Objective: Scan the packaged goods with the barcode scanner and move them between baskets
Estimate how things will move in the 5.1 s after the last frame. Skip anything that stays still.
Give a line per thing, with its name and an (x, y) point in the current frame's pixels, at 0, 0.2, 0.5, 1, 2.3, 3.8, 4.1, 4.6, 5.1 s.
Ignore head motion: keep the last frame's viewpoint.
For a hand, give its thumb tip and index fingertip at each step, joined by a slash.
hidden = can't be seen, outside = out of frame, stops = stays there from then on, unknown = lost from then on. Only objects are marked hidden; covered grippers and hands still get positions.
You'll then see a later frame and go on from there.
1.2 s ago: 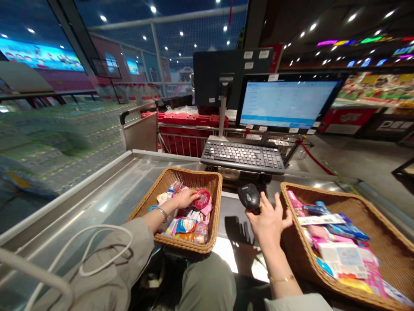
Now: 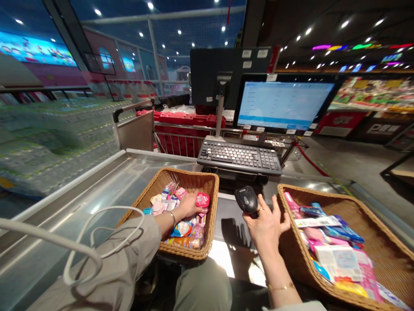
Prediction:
black barcode scanner: (246, 200) (246, 199) (246, 200) (244, 200) (243, 205) (285, 208) (321, 216) (379, 230) outside
round red-pink container: (202, 200) (203, 200) (203, 199) (201, 183) (233, 184) (265, 187) (290, 192) (326, 205) (336, 214)
left hand: (205, 211)/(199, 194) (205, 210)/(199, 195) (200, 208)/(203, 188) (194, 193)/(200, 173) (227, 192)/(232, 171) (263, 199)/(266, 170) (287, 207)/(291, 174) (323, 220)/(329, 185) (330, 227)/(338, 196)
right hand: (249, 210)/(250, 205) (249, 210)/(250, 206) (249, 210)/(250, 205) (248, 211)/(248, 206) (248, 215)/(247, 209) (286, 220)/(289, 210) (314, 224)/(322, 217) (367, 238)/(381, 235) (396, 250)/(409, 252)

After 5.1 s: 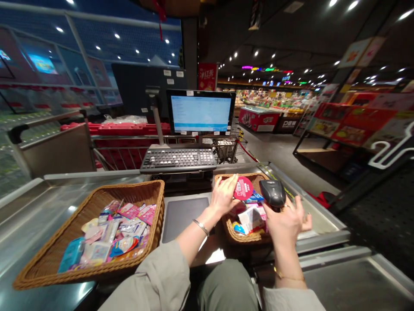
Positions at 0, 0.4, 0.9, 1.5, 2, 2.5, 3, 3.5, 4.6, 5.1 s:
black barcode scanner: (272, 193) (277, 195) (268, 194) (230, 189) (199, 190) (191, 195) (187, 197) stops
round red-pink container: (243, 188) (252, 184) hidden hidden hidden hidden hidden hidden hidden hidden
flat pink rectangular packet: (148, 213) (148, 213) (148, 213) (148, 213) (148, 213) (148, 213) (148, 213) (146, 217) (138, 192) (154, 187)
left hand: (240, 199)/(239, 176) (250, 194)/(249, 176) (245, 201)/(239, 179) (198, 206)/(192, 184) (149, 209)/(149, 192) (142, 221)/(153, 204) (146, 227)/(156, 213) (148, 226)/(153, 213) (140, 201)/(139, 184) (156, 194)/(154, 179)
right hand: (264, 200)/(272, 199) (269, 200)/(276, 201) (262, 202)/(268, 199) (227, 196)/(233, 193) (198, 199)/(202, 192) (191, 205)/(193, 200) (188, 206)/(190, 202) stops

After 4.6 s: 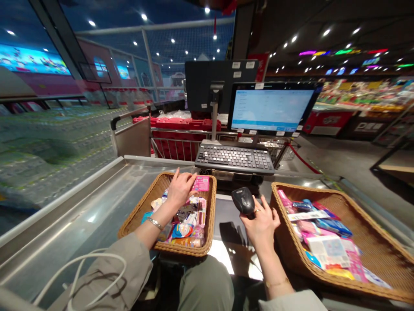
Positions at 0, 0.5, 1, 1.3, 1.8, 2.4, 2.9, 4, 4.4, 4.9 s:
black barcode scanner: (243, 200) (243, 200) (243, 201) (241, 202) (240, 204) (247, 202) (272, 205) (378, 229) (403, 238) (388, 236)
flat pink rectangular packet: (201, 183) (218, 182) (225, 185) (224, 185) (224, 184) (225, 185) (235, 185) (300, 199) (314, 246) (314, 246)
left hand: (197, 191)/(197, 175) (213, 188)/(213, 173) (220, 191)/(220, 176) (220, 190)/(219, 176) (219, 190)/(220, 176) (220, 191)/(220, 176) (230, 191)/(229, 174) (287, 204)/(293, 185) (305, 218)/(324, 210) (298, 218)/(309, 203)
right hand: (245, 212)/(245, 205) (246, 211)/(246, 204) (246, 212)/(245, 204) (245, 213)/(243, 205) (244, 216)/(241, 207) (250, 214)/(250, 205) (271, 215)/(277, 206) (363, 235)/(393, 230) (384, 242)/(412, 242) (372, 239)/(396, 238)

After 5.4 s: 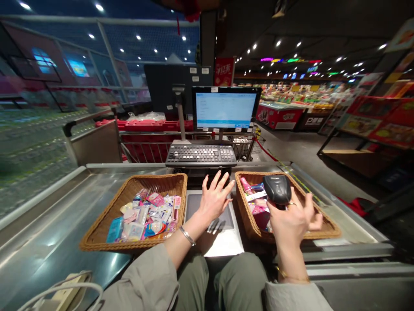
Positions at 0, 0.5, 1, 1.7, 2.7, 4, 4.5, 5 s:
black barcode scanner: (277, 189) (244, 184) (225, 184) (216, 188) (219, 188) (219, 189) (217, 191) (214, 192)
small cream-colored packet: (127, 208) (127, 208) (127, 208) hidden hidden (173, 187) (185, 183) (195, 180)
left hand: (231, 199)/(234, 182) (195, 197)/(196, 181) (167, 198)/(170, 184) (136, 213)/(136, 209) unknown
right hand: (269, 197)/(278, 193) (239, 191)/(246, 188) (222, 193)/(227, 188) (215, 195)/(218, 192) (217, 195)/(221, 193) (219, 198)/(221, 193) (218, 200)/(219, 195) (216, 202)/(215, 194)

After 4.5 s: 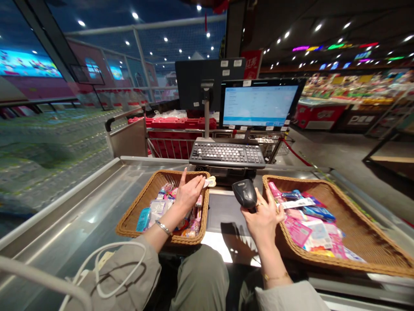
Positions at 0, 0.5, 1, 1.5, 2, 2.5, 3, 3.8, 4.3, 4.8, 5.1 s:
black barcode scanner: (245, 194) (241, 195) (240, 196) (238, 197) (243, 196) (274, 198) (312, 201) (360, 212) (370, 217) (350, 210) (326, 203)
small cream-colored packet: (210, 181) (222, 180) (226, 180) (227, 179) (230, 179) (251, 181) (281, 187) (302, 195) hidden hidden hidden
left hand: (201, 185)/(207, 179) (213, 184)/(218, 177) (217, 184)/(223, 176) (218, 183)/(223, 175) (222, 183)/(226, 175) (241, 185)/(244, 176) (264, 187)/(270, 180) (284, 195)/(292, 189) (302, 206)/(308, 195) (288, 210)/(289, 193) (267, 209)/(265, 191)
right hand: (246, 204)/(247, 198) (243, 206)/(243, 197) (242, 206)/(242, 198) (242, 208)/(241, 201) (247, 207)/(246, 198) (272, 206)/(278, 198) (304, 208)/(312, 204) (346, 218)/(356, 220) (354, 221)/(366, 225) (338, 217)/(345, 219) (316, 210)/(322, 212)

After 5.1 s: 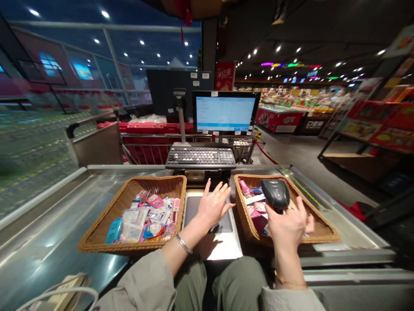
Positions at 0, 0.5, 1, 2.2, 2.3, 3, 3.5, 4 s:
black barcode scanner: (276, 194) (247, 189) (226, 191) (219, 196) stops
small white, blue and orange package: (154, 230) (154, 230) (154, 230) (156, 228) (156, 227) (156, 223) (155, 223) (166, 194)
left hand: (234, 205)/(232, 189) (195, 203)/(194, 189) (165, 205)/(166, 194) (160, 234)/(156, 229) (159, 233)/(157, 225) (158, 230)/(163, 221) (155, 230)/(156, 224) (164, 200)/(170, 187)
right hand: (268, 200)/(274, 202) (241, 196)/(248, 196) (223, 198)/(228, 195) (218, 204)/(222, 200) stops

